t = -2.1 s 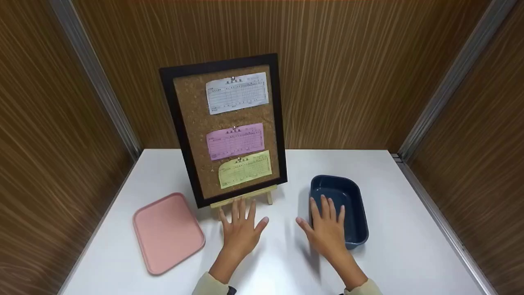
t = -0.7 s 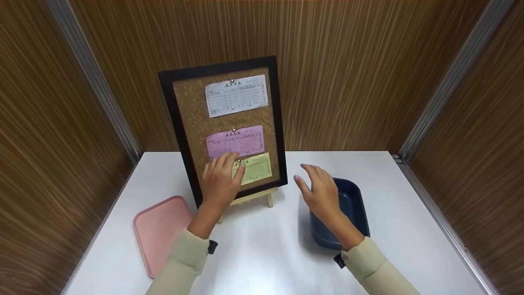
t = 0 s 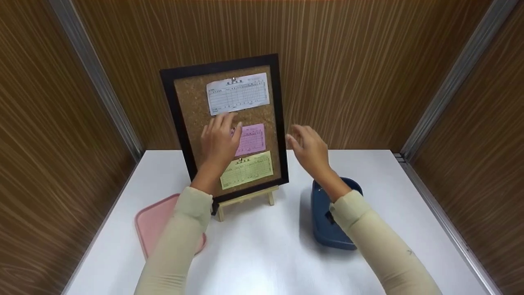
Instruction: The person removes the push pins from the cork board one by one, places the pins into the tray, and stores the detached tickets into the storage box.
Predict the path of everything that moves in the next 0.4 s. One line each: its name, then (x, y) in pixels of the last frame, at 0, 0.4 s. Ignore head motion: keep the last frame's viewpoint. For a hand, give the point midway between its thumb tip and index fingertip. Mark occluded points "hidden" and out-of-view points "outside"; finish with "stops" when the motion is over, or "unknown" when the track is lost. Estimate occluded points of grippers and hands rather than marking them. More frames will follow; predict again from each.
left hand: (243, 117) (245, 102)
right hand: (293, 131) (285, 113)

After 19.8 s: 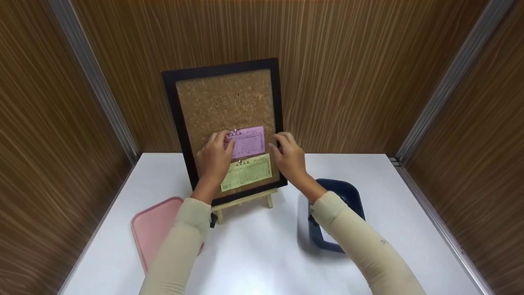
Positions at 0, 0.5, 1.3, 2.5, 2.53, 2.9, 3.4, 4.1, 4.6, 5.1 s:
pink paper ticket: (241, 143) (241, 143) (241, 143) (243, 144) (243, 144) (243, 144) (242, 145) (249, 149) (270, 160) (300, 180)
metal push pin: (235, 130) (235, 130) (237, 131) (236, 132) (236, 132) (237, 132) (233, 137) (224, 159) (215, 182) (197, 211)
left hand: (236, 135) (241, 130) (242, 130) (242, 131) (242, 132) (241, 131) (238, 137) (229, 158) (220, 180) (202, 207)
right hand: (275, 139) (266, 129) (263, 127) (264, 130) (264, 130) (263, 130) (266, 130) (280, 141) (302, 154) (332, 177)

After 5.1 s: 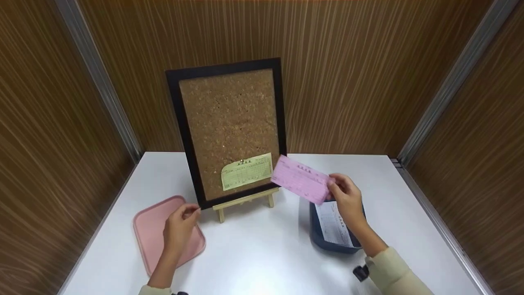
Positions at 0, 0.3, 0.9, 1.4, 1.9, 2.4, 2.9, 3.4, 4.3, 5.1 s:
pink paper ticket: (301, 179) (325, 192) (345, 206) (342, 210) (331, 212) stops
metal push pin: (199, 210) (188, 224) (182, 235) stops
left hand: (204, 206) (193, 220) (186, 233) (187, 237) (187, 238) (192, 228) (213, 201) (233, 180) (247, 160) (247, 160)
right hand: (334, 177) (355, 193) (373, 209) (364, 209) (365, 210) (356, 201) (326, 188) (299, 177) (276, 161) (268, 154)

